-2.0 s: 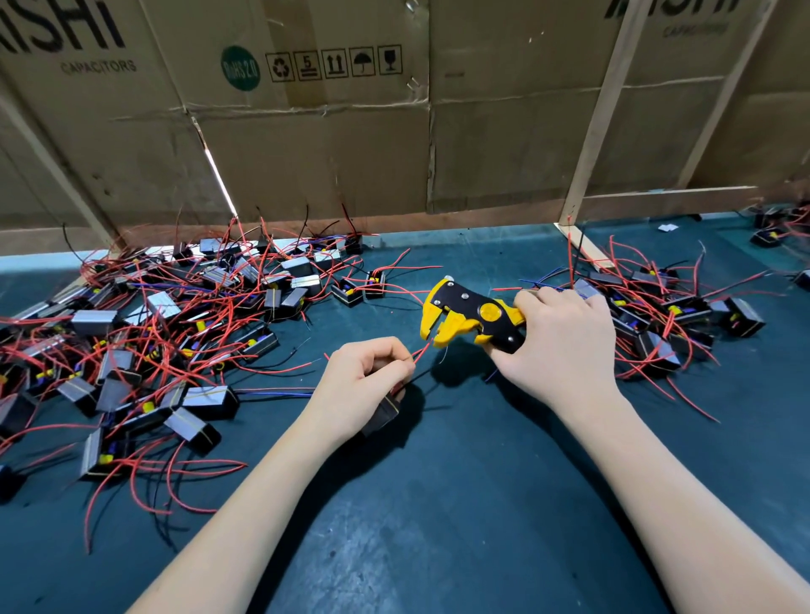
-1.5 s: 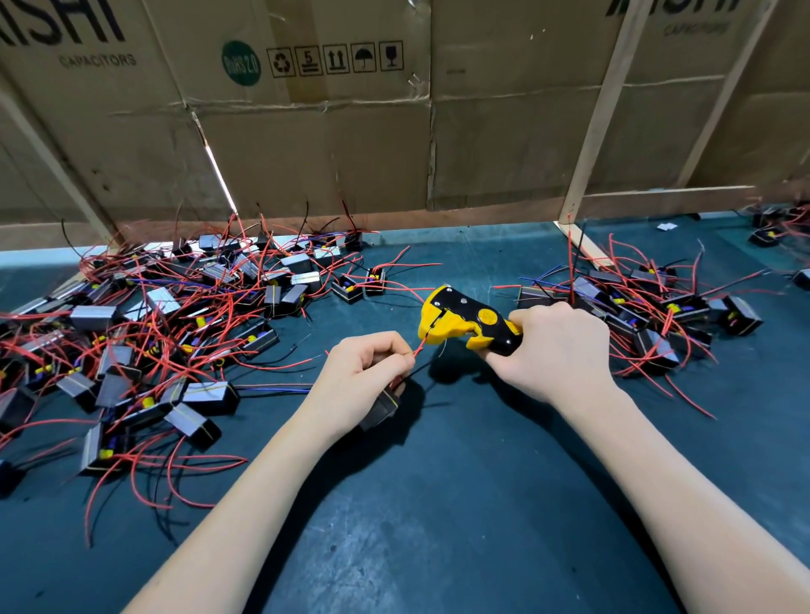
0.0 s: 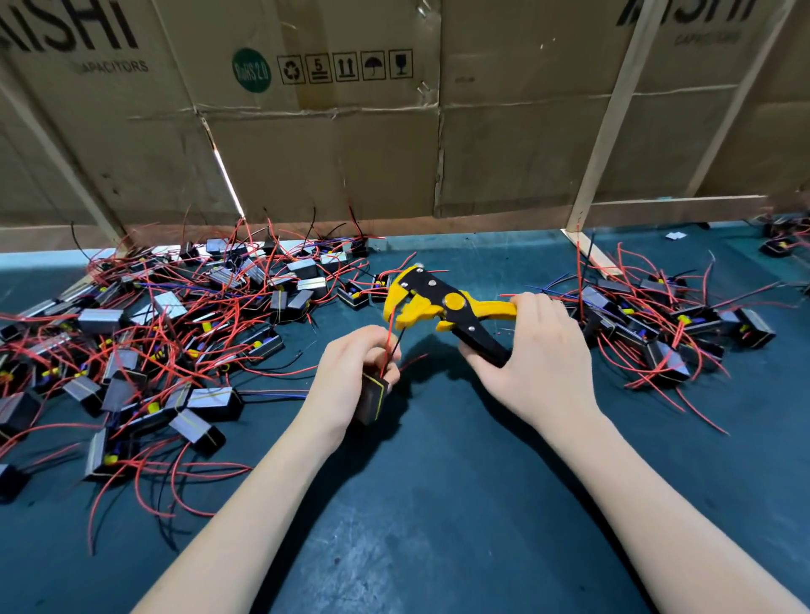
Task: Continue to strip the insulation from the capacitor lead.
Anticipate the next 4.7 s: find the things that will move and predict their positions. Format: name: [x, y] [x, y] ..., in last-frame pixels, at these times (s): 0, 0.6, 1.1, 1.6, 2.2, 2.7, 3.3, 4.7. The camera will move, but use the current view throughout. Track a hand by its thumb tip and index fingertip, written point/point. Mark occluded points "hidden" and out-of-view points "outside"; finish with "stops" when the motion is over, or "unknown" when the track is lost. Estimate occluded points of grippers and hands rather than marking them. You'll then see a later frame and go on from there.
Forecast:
yellow and black wire stripper: [456, 305] [469, 308] [475, 311] [477, 306] [468, 309] [468, 310] [468, 313] [473, 316]
black box capacitor with red leads: [371, 398] [379, 409] [384, 412] [378, 415] [372, 418] [371, 419] [368, 404] [488, 377]
left hand: [386, 332]/[391, 361] [397, 340]/[386, 379] [415, 355]/[423, 374] [408, 348]/[414, 377] [401, 346]/[401, 381] [402, 346]/[402, 383] [392, 335]/[391, 366] [283, 343]/[264, 315]
right hand: [470, 342]/[516, 316] [475, 345]/[527, 323] [480, 347]/[531, 318] [482, 343]/[534, 318] [481, 339]/[529, 314] [485, 339]/[538, 342] [479, 342]/[531, 311] [496, 347]/[537, 311]

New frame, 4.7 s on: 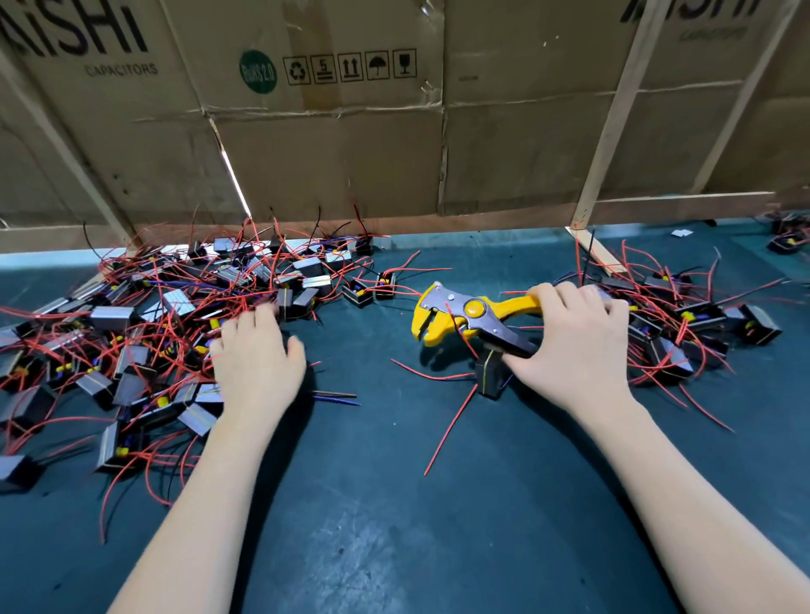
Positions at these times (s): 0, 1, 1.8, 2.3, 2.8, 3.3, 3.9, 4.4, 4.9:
yellow and black wire stripper: [476, 313] [505, 287] [495, 298] [495, 302] [488, 312] [497, 300] stops
black box capacitor with red leads: hidden [398, 373] [393, 395] [396, 406] [388, 410] [372, 420] [375, 399] [381, 385] [377, 396]
left hand: [288, 339]/[270, 312] [419, 358]/[427, 348] [375, 301]/[408, 326] [400, 357]/[378, 369] [401, 361]/[363, 362] [397, 361]/[391, 365] [399, 354]/[401, 332] [391, 358]/[363, 283] [398, 350]/[398, 315]
right hand: [499, 344]/[540, 307] [509, 319]/[565, 293] [506, 331]/[555, 299] [506, 336]/[553, 303] [501, 345]/[547, 305] [507, 332]/[557, 300] stops

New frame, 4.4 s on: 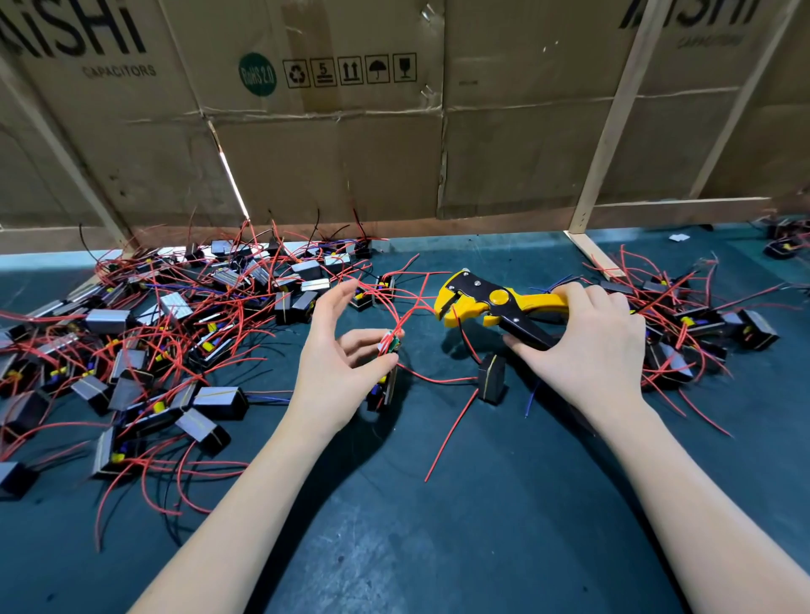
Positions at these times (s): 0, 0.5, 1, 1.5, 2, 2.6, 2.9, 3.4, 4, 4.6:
black box capacitor with red leads: [381, 390] [376, 401] [367, 415] [365, 419] [368, 412] [361, 410] stops
left hand: [391, 363]/[362, 287] [398, 354]/[398, 319] [400, 346]/[406, 354] [398, 347]/[402, 357] [400, 354]/[388, 331] [395, 349]/[399, 332] [394, 342]/[400, 341] [392, 341]/[398, 344] stops
right hand: [508, 334]/[557, 302] [507, 333]/[557, 302] [495, 331]/[546, 301] [494, 328]/[544, 309] [502, 319]/[552, 301] [504, 333]/[550, 301] [502, 325]/[552, 297] [501, 329]/[546, 297] [506, 317]/[552, 291] [503, 323]/[554, 292]

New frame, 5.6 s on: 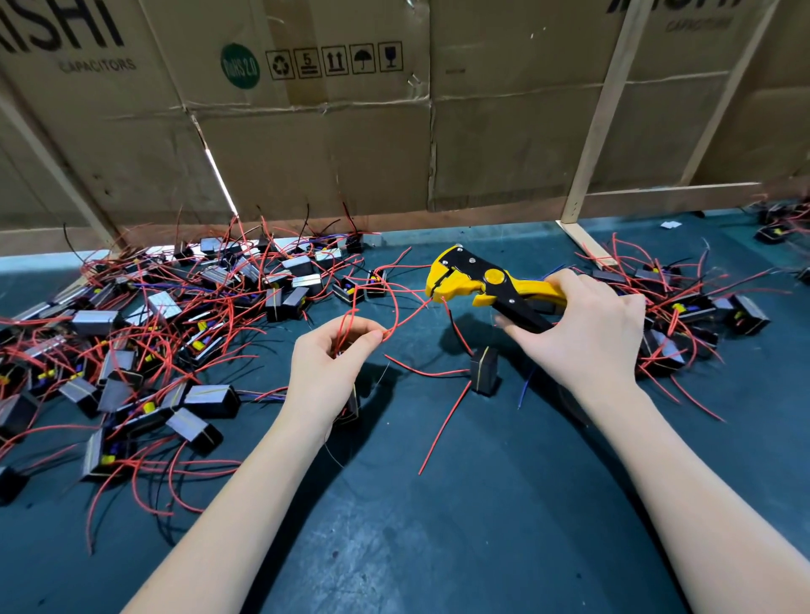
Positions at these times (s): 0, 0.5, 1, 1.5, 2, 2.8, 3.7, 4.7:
yellow and black wire stripper: [495, 282] [501, 280] [500, 282] [501, 283] [500, 285] [501, 274] [437, 282] [518, 241]
black box capacitor with red leads: [347, 406] [364, 388] [380, 380] [379, 379] [388, 374] [385, 368] [447, 342] [502, 321]
small circuit board with red wires: hidden [357, 337] [367, 347] [358, 336] [364, 344] hidden [399, 339] [276, 321]
left hand: [379, 333]/[384, 335] [366, 359]/[354, 301] [357, 355]/[360, 346] [366, 343]/[367, 326] [369, 370]/[379, 332] [370, 352]/[369, 356] [426, 354]/[427, 332] [282, 335]/[227, 273]
right hand: [498, 312]/[546, 295] [507, 312]/[561, 287] [506, 316]/[558, 289] [506, 316]/[557, 291] [505, 319]/[555, 292] [493, 312]/[536, 293] [443, 360]/[438, 334] [496, 314]/[491, 312]

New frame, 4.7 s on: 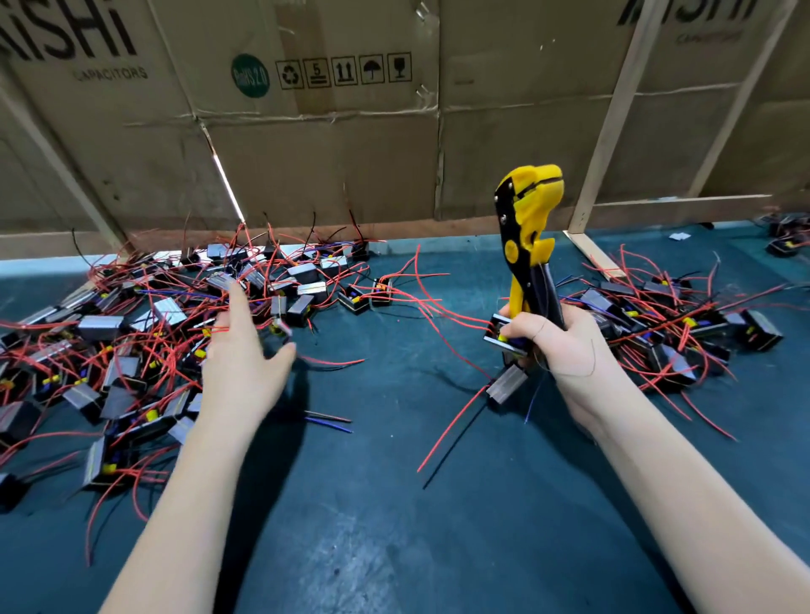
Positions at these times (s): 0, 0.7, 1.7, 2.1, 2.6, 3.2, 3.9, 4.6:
yellow and black wire stripper: [526, 253] [556, 235] [576, 239] [512, 271] [481, 316] [470, 327] [472, 329] [481, 323]
black box capacitor with red leads: [506, 384] [506, 384] [436, 398] [397, 376] [395, 383] [395, 370] [419, 391] [415, 394]
small circuit board with red wires: [281, 329] [269, 366] stops
left hand: [286, 343]/[233, 280] [461, 367]/[441, 312] [455, 413]/[458, 377] [380, 374]/[409, 357] [407, 373]/[409, 369] [393, 357]/[399, 361] [424, 383]/[416, 381] [431, 413]/[428, 379]
right hand: [503, 327]/[498, 324] [521, 320]/[506, 311] [536, 279]/[533, 296] [498, 317]/[534, 305] [503, 347]/[539, 310] [495, 357]/[526, 316] [494, 359]/[525, 321] [507, 355]/[535, 316]

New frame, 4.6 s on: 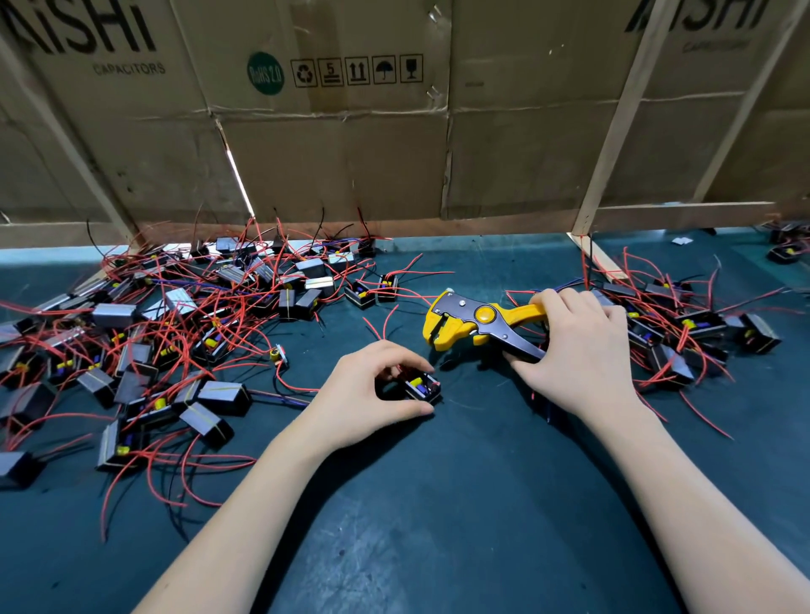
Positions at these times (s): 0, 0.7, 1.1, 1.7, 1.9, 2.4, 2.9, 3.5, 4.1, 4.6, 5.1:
yellow and black wire stripper: [485, 320] [478, 323] [472, 326] [473, 325] [468, 326] [471, 325] [473, 320] [477, 309] [487, 304] [480, 312] [477, 318]
black box capacitor with red leads: [420, 386] [407, 367] [410, 374] [411, 371] [411, 372] [407, 372] [405, 369] [404, 353] [412, 361] stops
left hand: [435, 405]/[432, 372] [428, 378]/[403, 329] [429, 385]/[405, 333] [427, 385]/[406, 354] [429, 386]/[405, 354] [423, 382]/[402, 350] [421, 377]/[404, 356] [402, 361]/[394, 344] [409, 369]/[401, 351] [411, 366]/[403, 355] [411, 369]/[406, 356]
right hand: [510, 351]/[538, 314] [502, 354]/[530, 316] [500, 354]/[524, 313] [511, 348]/[525, 304] [507, 352]/[522, 308] [514, 348]/[524, 304] [509, 343]/[536, 320] [514, 328]/[533, 291] [525, 325]/[550, 290] [521, 332]/[538, 292] [510, 346]/[533, 317]

